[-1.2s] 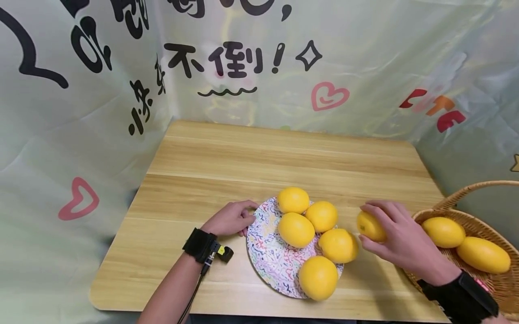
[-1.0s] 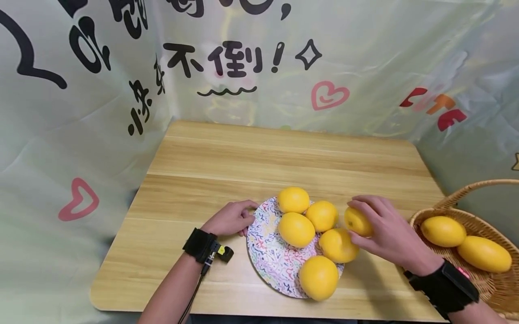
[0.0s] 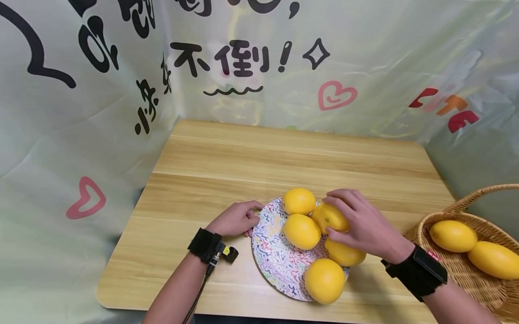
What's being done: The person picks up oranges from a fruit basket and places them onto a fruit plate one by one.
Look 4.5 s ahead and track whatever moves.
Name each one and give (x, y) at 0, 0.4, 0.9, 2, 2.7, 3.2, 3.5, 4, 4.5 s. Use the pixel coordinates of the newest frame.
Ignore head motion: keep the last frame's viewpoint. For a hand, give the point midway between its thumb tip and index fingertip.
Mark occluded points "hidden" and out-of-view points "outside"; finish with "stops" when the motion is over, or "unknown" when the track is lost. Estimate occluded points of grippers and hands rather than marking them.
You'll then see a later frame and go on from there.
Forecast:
yellow-orange citrus fruit: (335, 217) (328, 217) (316, 216) (284, 216) (271, 216) stops
right hand: (331, 217) (322, 217) (310, 218) (277, 220) (264, 223) (264, 224) (265, 225) (285, 218) (336, 204)

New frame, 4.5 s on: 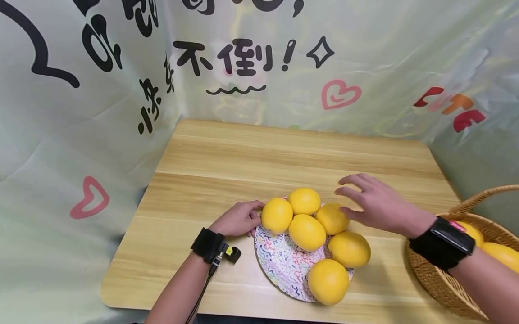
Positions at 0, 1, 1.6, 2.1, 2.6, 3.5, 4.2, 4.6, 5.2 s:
yellow-orange citrus fruit: (462, 235) (458, 235) (458, 235) (455, 235) (449, 239) (457, 235) (432, 231) (409, 230) (372, 223)
right hand: (340, 204) (455, 226) (468, 229) (452, 227) (446, 238) (450, 237) (419, 237) (396, 237) (367, 232)

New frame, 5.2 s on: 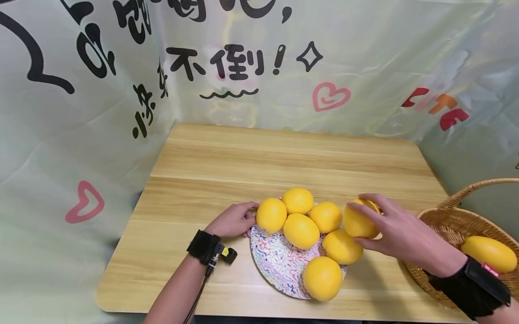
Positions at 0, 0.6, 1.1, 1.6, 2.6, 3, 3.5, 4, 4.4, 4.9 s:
yellow-orange citrus fruit: (362, 219) (336, 212) (318, 206) stops
right hand: (358, 227) (335, 219) (316, 213) (313, 209) (319, 210) (322, 211) (329, 210) (341, 211) (354, 210) (374, 211)

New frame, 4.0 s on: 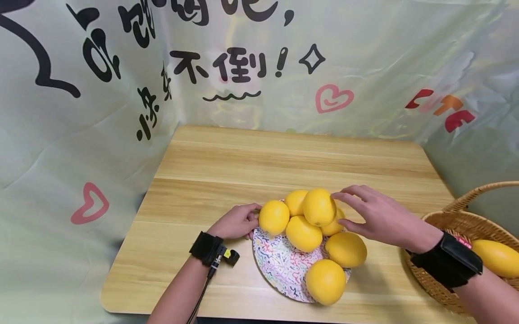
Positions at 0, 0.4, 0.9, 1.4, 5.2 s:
yellow-orange citrus fruit: (495, 257) (495, 257) (495, 257) (495, 257) (457, 251)
right hand: (344, 213) (357, 213) (378, 213) (408, 214) (455, 251)

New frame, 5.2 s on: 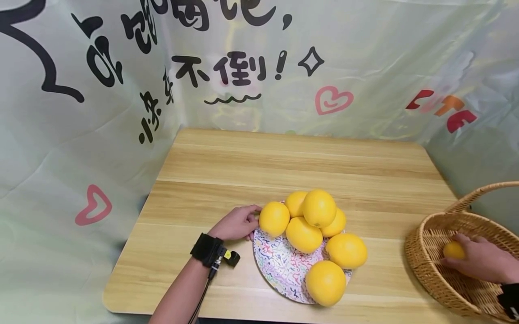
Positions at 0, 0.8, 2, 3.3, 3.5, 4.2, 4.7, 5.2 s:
yellow-orange citrus fruit: (458, 252) (457, 253) (456, 238) (414, 231) (406, 233) (376, 243) (361, 248) (349, 252)
right hand: (457, 252) (453, 253) (452, 230) (406, 229) (398, 231) (368, 243) (352, 246) (338, 251)

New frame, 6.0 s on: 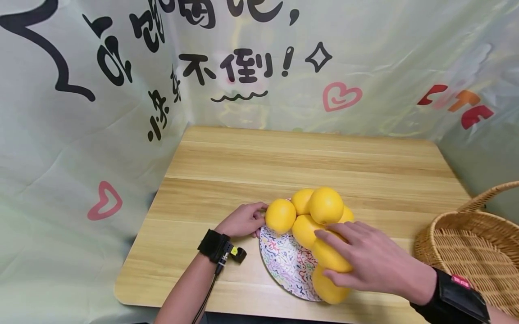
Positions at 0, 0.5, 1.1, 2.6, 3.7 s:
yellow-orange citrus fruit: (333, 254) (316, 254) (305, 255) (293, 261) (296, 262)
right hand: (323, 253) (306, 258) (298, 261) (286, 273) unknown

